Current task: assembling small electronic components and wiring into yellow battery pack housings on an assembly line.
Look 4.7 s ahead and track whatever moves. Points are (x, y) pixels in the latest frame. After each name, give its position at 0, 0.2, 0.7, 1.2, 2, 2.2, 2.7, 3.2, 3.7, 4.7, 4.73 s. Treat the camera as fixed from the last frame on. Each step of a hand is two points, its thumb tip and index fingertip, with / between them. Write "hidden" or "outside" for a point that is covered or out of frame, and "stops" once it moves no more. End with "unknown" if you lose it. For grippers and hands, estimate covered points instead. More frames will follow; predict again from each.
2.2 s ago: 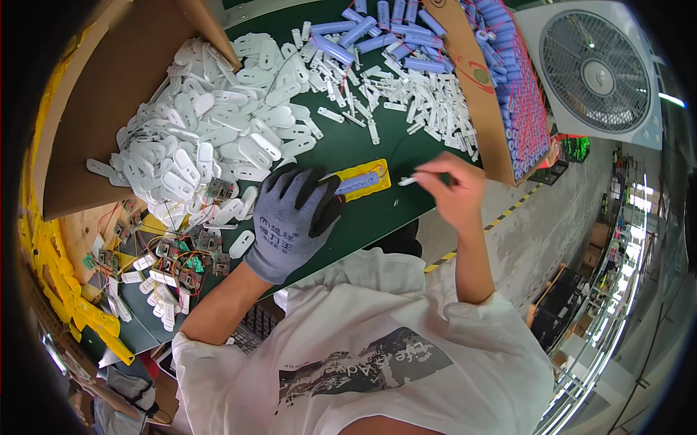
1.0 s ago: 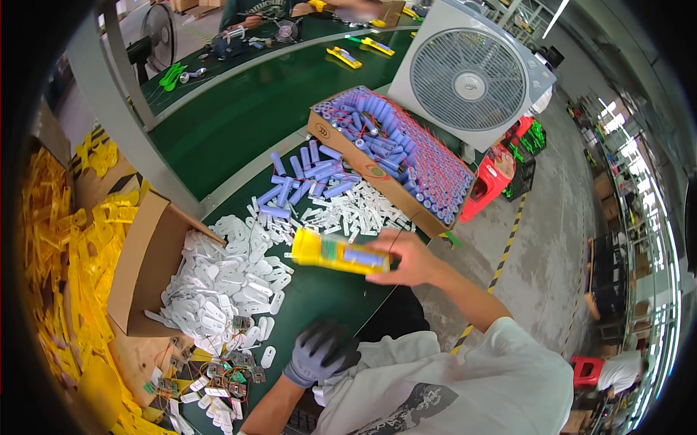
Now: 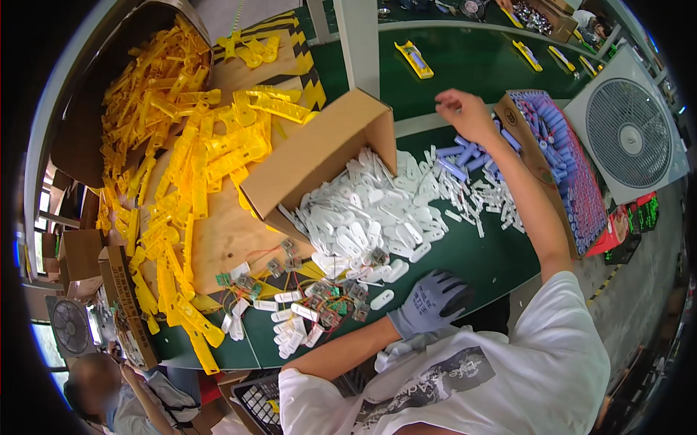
yellow plastic housing: hidden hidden hidden (292, 393) (245, 425) (275, 416) (365, 342) (391, 319) (383, 303) (421, 289) (421, 289)
purple cylindrical battery: hidden (443, 159) (530, 159) (491, 230) (390, 331) (334, 357) (459, 294) (487, 292) hidden hidden hidden
left hand: (459, 307)/(468, 289) (463, 317)/(474, 303) (252, 387)/(234, 380) (297, 400)/(284, 386) (257, 432)/(235, 418) (279, 428)/(262, 405) (361, 361)/(352, 322) (388, 337)/(392, 299) (384, 320)/(381, 287) (415, 307)/(416, 276) (416, 307)/(417, 277)
right hand: (436, 110)/(438, 100) (440, 167)/(437, 152) (543, 174)/(528, 162) (503, 241)/(490, 232) (371, 353)/(356, 339) (331, 385)/(303, 368) (431, 318)/(426, 307) (461, 305)/(455, 300) (436, 278)/(434, 272) (444, 276)/(447, 257) (445, 278)/(448, 258)

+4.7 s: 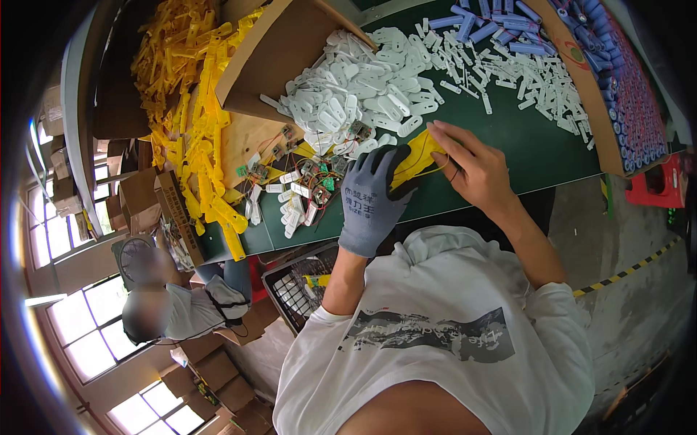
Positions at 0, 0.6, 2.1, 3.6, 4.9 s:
yellow plastic housing: (407, 164) (434, 158) (462, 167) (454, 162) (457, 168)
purple cylindrical battery: hidden (486, 170) (487, 150) (464, 162) (468, 165)
small white plastic clip: hidden hidden hidden (494, 105) (496, 151)
left hand: (410, 186)/(403, 150) (431, 186)/(429, 156) (445, 180)/(446, 168) (446, 179)/(443, 160) (453, 180)/(448, 161)
right hand: (435, 153)/(432, 128) (468, 142)/(446, 152) (485, 140)/(479, 128) (496, 100)/(498, 96) (501, 159)/(497, 150)

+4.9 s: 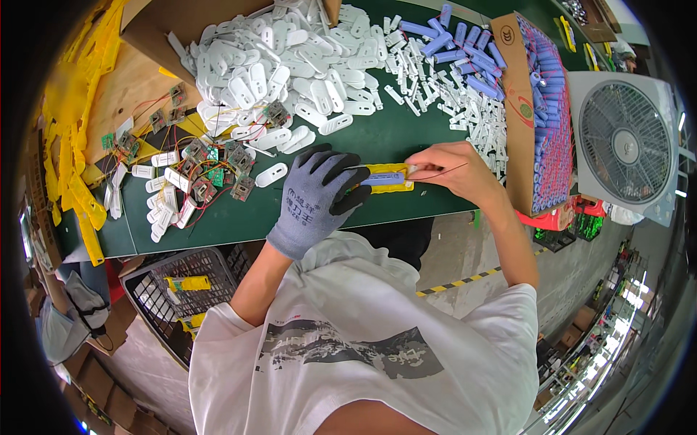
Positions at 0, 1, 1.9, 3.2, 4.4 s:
yellow plastic housing: (368, 179) (467, 72) outside hidden hidden
yellow plastic housing: hidden hidden (173, 310) (304, 187) (334, 200)
purple cylindrical battery: (382, 178) (497, 91) hidden hidden hidden
left hand: (362, 192)/(364, 172) (198, 293)/(175, 271) (186, 334)/(148, 305) (283, 221)/(285, 165) (311, 218)/(311, 179)
right hand: (416, 179)/(415, 169) (494, 115)/(503, 80) outside (370, 187)/(370, 173) (394, 176)/(343, 169)

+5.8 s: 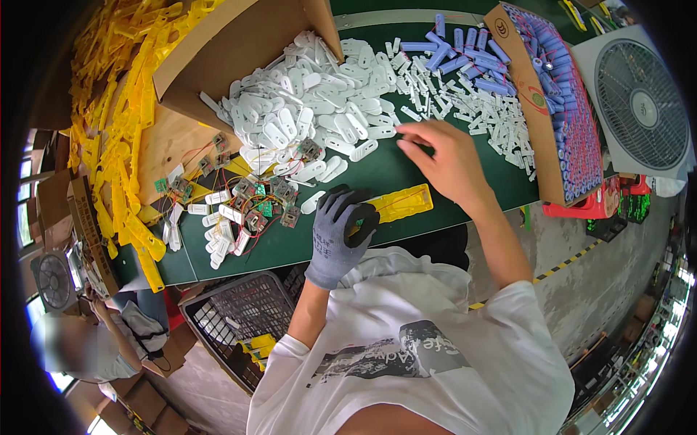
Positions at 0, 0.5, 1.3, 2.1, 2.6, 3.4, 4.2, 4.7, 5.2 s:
yellow plastic housing: (387, 209) (384, 207) (388, 203) (384, 201) (384, 206) (381, 207) (385, 206) (448, 129) (450, 73)
purple cylindrical battery: hidden hidden hidden hidden hidden (435, 97) (405, 198) (483, 136) hidden
small white plastic clip: (401, 128) (400, 119) (439, 185) (430, 192) (421, 195) hidden hidden hidden hidden
left hand: (372, 225)/(370, 210) (374, 223)/(371, 210) (365, 221)/(365, 209) (374, 217)/(371, 205) (367, 226)/(365, 213) (372, 219)/(367, 209) (375, 234)/(374, 199) (346, 228)/(323, 190) (318, 295)/(304, 288)
right hand: (406, 143)/(402, 129) (409, 126)/(408, 117) (430, 189)/(432, 180) (432, 205)/(435, 195) (421, 215)/(427, 205) (453, 98)/(459, 83) (407, 217)/(394, 210) (461, 166)/(466, 134) outside/(293, 4)

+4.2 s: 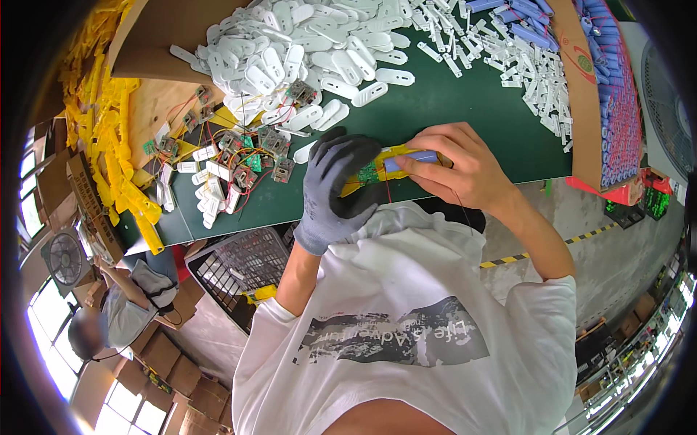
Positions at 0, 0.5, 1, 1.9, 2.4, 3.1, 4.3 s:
yellow plastic housing: (388, 165) (476, 74) outside hidden hidden hidden hidden
yellow plastic housing: hidden hidden hidden (264, 274) (236, 296) (282, 190) (291, 162)
purple cylindrical battery: (412, 161) (531, 94) hidden hidden hidden hidden hidden
left hand: (380, 190)/(379, 152) (346, 184)/(319, 140) (320, 250)/(305, 243) (257, 271)/(243, 285) (238, 292)/(196, 289) (235, 185)/(223, 143) (238, 205)/(228, 153)
right hand: (419, 173)/(403, 165) (486, 122)/(496, 84) outside outside (280, 276)/(228, 244) (385, 204)/(380, 211) (375, 161)/(361, 132)

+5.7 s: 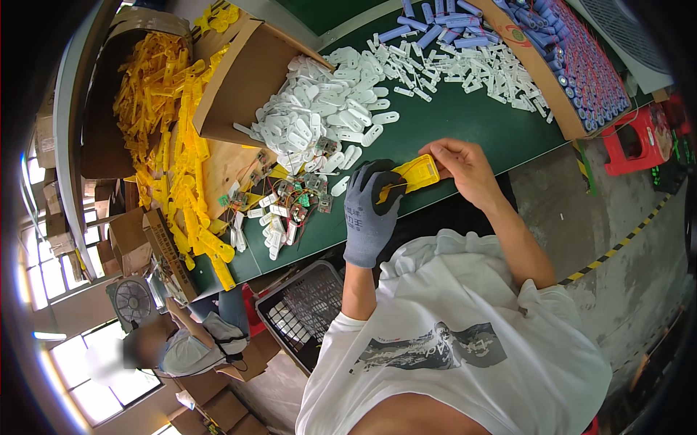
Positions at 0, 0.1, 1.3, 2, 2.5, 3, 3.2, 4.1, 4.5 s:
yellow plastic housing: (401, 179) (400, 179) (416, 177) stops
purple cylindrical battery: hidden hidden hidden hidden hidden hidden hidden (414, 27) (413, 127)
small white plastic clip: hidden hidden (434, 72) (463, 156) (462, 151) (465, 161) (459, 165) hidden hidden
left hand: (401, 193)/(395, 178) (401, 192)/(397, 176) (408, 197)/(403, 185) (410, 195)/(402, 182) (415, 192)/(405, 181) (417, 193)/(409, 182) (416, 194)/(408, 184) (412, 196)/(405, 183) (410, 196)/(403, 182)
right hand: (432, 149)/(417, 151) (433, 155)/(421, 151) (436, 76)/(439, 69) (471, 160)/(465, 152) (468, 145)/(455, 129) (468, 153)/(457, 144) (462, 158)/(448, 148) (432, 40)/(418, 37) (425, 122)/(417, 106)

